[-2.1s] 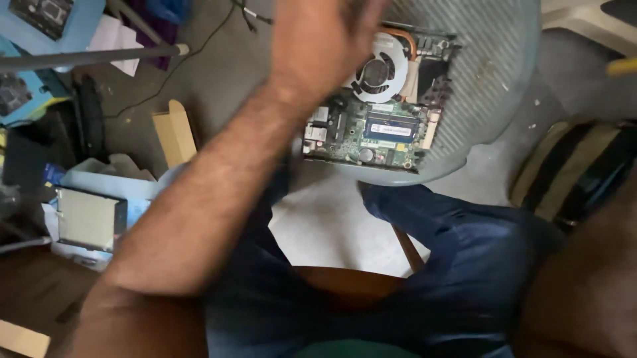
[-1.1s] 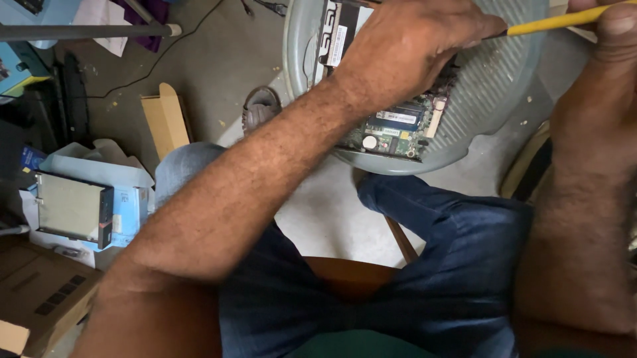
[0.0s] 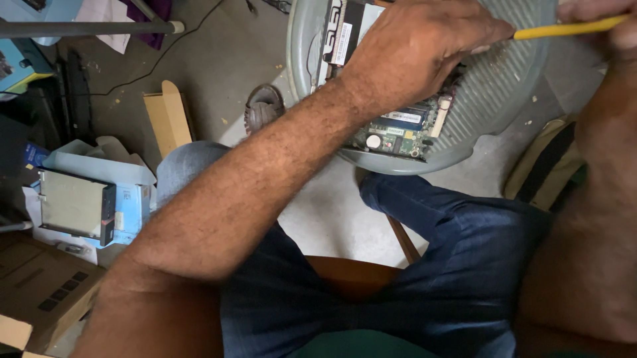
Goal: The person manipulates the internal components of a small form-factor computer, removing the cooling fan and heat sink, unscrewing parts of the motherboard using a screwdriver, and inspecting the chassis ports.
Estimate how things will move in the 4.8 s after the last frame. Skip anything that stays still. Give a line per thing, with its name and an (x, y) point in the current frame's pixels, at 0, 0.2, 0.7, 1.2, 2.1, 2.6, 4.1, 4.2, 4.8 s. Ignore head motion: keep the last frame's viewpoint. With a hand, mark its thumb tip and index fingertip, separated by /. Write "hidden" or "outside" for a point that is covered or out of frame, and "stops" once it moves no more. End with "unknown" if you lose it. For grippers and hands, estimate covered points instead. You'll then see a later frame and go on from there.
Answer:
yellow-handled screwdriver: (575, 28) (602, 26) (582, 70) (591, 66) (576, 103) (625, 84) outside outside (515, 4)
open mini computer chassis: (388, 99) (391, 98) (383, 84) (389, 86) (387, 87) (391, 87) (446, 92) stops
left hand: (488, 43)/(507, 30) (485, 48)/(509, 33) (487, 89)/(500, 75) (488, 99)/(495, 77) (462, 92)/(487, 89) (465, 105)/(477, 91) outside outside outside
right hand: (623, 46)/(585, 34) (628, 46)/(593, 29) (588, 75)/(578, 67) (567, 84)/(567, 73) (559, 100)/(548, 102) (556, 86)/(577, 85) outside outside (546, 25)/(548, 19)

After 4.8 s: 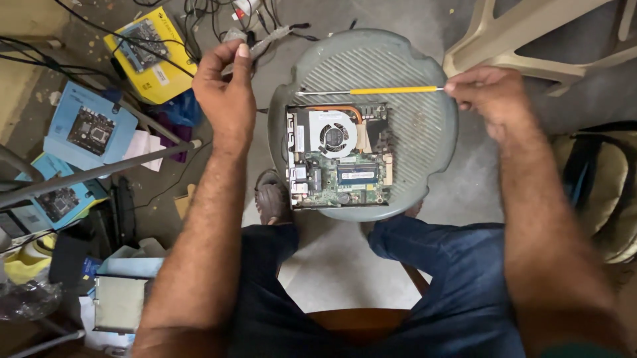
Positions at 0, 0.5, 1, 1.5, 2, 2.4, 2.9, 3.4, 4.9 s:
yellow-handled screwdriver: (393, 91) (372, 88) (366, 94) (372, 80) stops
open mini computer chassis: (340, 156) (340, 156) (340, 156) (340, 156) (340, 156) (340, 156) (340, 156) (340, 156) (342, 106)
left hand: (244, 50)/(242, 45) (256, 56)/(253, 53) (260, 61)/(257, 59) (204, 38)/(221, 42) (219, 44)/(233, 56) (204, 56)/(203, 64) (247, 60)/(227, 63) (271, 76)/(253, 83) (286, 87)/(256, 100)
right hand: (451, 87)/(453, 83) (419, 101)/(434, 95) (419, 97)/(434, 84) (457, 66)/(462, 59) (435, 77)/(445, 62) (452, 63)/(466, 56) (447, 89)/(460, 84) (442, 56)/(460, 56) (423, 55)/(432, 70)

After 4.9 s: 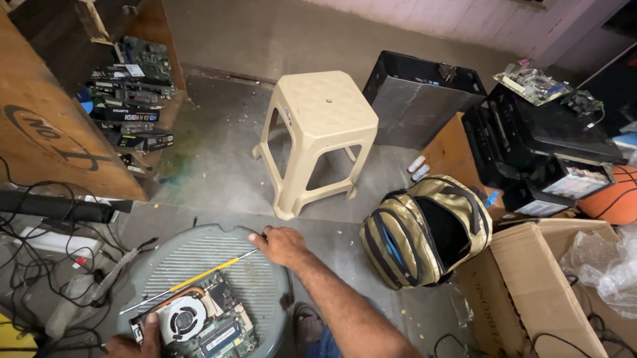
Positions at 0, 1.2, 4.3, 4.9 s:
open mini computer chassis: (193, 323) (193, 324) (184, 315) (172, 313)
left hand: (156, 312)/(127, 343) (160, 314)/(121, 350) (166, 313)/(139, 336) (150, 317)/(139, 335)
right hand: (251, 237)/(267, 238) (249, 238)/(266, 237) (269, 233)/(275, 232) (260, 237)/(269, 233)

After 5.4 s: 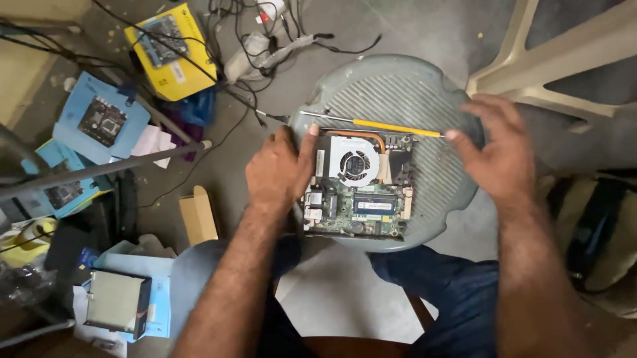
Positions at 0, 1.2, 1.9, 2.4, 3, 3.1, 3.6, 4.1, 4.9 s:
open mini computer chassis: (358, 184) (351, 201) (354, 202) stops
left hand: (316, 132)/(288, 139) (323, 149)/(302, 146) (312, 140)/(303, 138) stops
right hand: (451, 135)/(465, 109) (427, 132)/(435, 118) (424, 141)/(435, 120) (439, 138)/(437, 130) (427, 129)/(427, 121) (432, 127)/(432, 121) (431, 132)/(438, 116) (427, 134)/(440, 106) (419, 147)/(438, 101)

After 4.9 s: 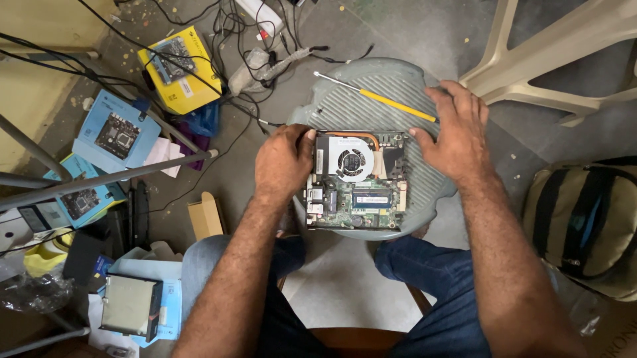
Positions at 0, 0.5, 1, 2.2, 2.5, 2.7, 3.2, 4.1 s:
open mini computer chassis: (356, 180) (357, 180) (361, 158) (361, 158) (361, 158) (361, 158) (361, 158) (364, 192)
left hand: (312, 133)/(307, 131) (312, 133)/(307, 131) (268, 119)/(266, 112) (238, 239)/(225, 235) (240, 238)/(227, 232) (243, 239)/(228, 233) (256, 238)/(240, 231) (254, 166)/(240, 177)
right hand: (414, 134)/(429, 90) (414, 134)/(428, 91) (422, 127)/(434, 90) (430, 120)/(441, 91) (420, 113)/(430, 85) (435, 113)/(446, 87) (407, 126)/(411, 103) (357, 188)/(366, 127)

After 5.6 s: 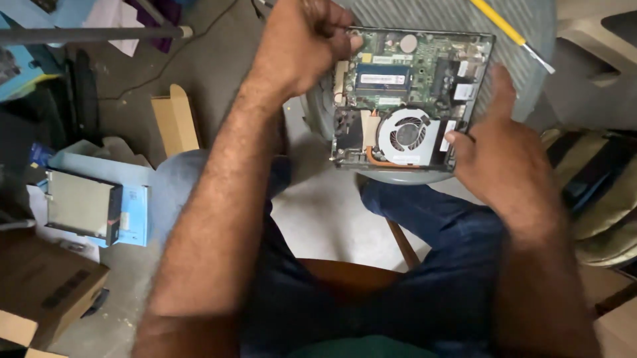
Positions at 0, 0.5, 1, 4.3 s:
open mini computer chassis: (410, 99) (411, 90) (409, 93) (375, 120)
left hand: (360, 41)/(351, 26) (359, 34)/(345, 27) (358, 35)/(337, 43) unknown
right hand: (453, 137)/(510, 67) (461, 140)/(514, 64) (459, 139)/(514, 65) (386, 124)/(359, 101)

